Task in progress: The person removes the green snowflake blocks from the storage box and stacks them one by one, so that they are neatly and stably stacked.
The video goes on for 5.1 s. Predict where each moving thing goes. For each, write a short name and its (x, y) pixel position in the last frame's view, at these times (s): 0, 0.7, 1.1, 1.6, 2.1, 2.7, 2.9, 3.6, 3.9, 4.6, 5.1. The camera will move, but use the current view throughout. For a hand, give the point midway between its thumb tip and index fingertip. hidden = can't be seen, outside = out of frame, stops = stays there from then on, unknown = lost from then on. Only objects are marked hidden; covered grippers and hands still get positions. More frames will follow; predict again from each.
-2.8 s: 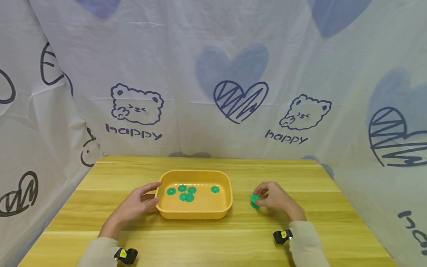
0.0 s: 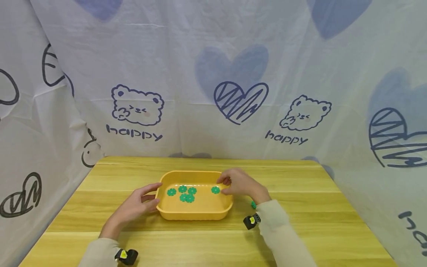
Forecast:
green snowflake block: (216, 190) (214, 190) (210, 192) (206, 196) (206, 197) (208, 197) (208, 198) (207, 198) (208, 194) (240, 191) (253, 199)
right hand: (218, 185) (216, 185) (211, 189) (206, 190) (204, 194) (206, 195) (207, 196) (207, 195) (208, 192) (238, 189) (250, 197)

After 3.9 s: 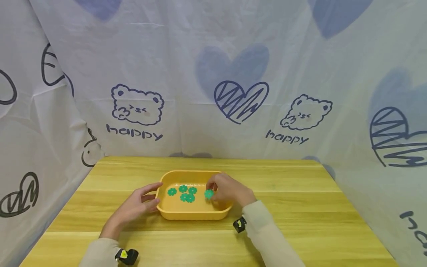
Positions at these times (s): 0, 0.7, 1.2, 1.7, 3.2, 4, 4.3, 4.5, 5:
green snowflake block: (209, 194) (241, 191) (254, 199) (256, 202) stops
right hand: (209, 192) (239, 189) (251, 197) (253, 200) (253, 201) (253, 201) (248, 194) (238, 190) (208, 189)

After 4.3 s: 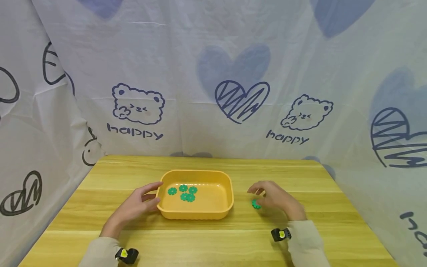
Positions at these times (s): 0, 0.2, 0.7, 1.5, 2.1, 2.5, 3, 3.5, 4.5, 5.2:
green snowflake block: (190, 197) (190, 197) (190, 197) (190, 197) (190, 200) (190, 202) (192, 202) (199, 209) (198, 209) (202, 208)
right hand: (248, 194) (238, 189) (208, 189) (190, 196) (191, 198) (192, 199) (193, 201) (198, 203) (201, 205) (203, 201)

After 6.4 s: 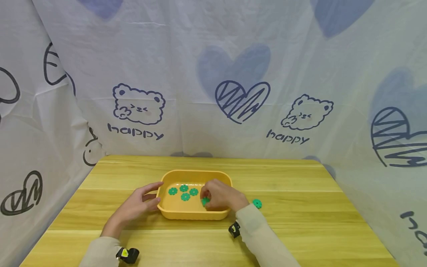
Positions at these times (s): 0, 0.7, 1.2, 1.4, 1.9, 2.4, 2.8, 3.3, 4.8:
green snowflake block: (206, 202) (230, 186) (252, 194) (255, 198) (257, 201) stops
right hand: (203, 200) (226, 185) (247, 191) (250, 194) (251, 198) stops

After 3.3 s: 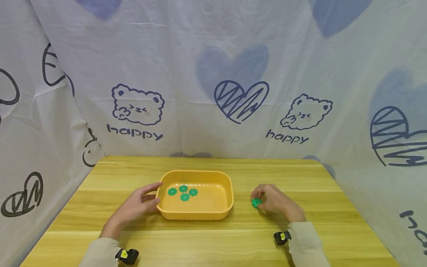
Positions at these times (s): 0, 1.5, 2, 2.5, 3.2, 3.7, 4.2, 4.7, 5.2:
green snowflake block: (193, 192) (193, 192) (193, 192) (193, 192) (193, 192) (193, 192) (193, 196) (197, 199) (196, 201)
right hand: (250, 200) (250, 200) (249, 195) (232, 187) (202, 188) (195, 191) (191, 192) (196, 196) (197, 196)

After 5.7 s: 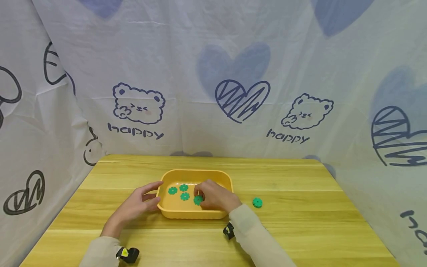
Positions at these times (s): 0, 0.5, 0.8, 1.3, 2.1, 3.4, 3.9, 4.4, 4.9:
green snowflake block: (198, 200) (200, 200) (204, 198) (217, 194) (243, 193) (258, 199) stops
right hand: (198, 198) (199, 197) (202, 196) (216, 192) (241, 191) (255, 198) stops

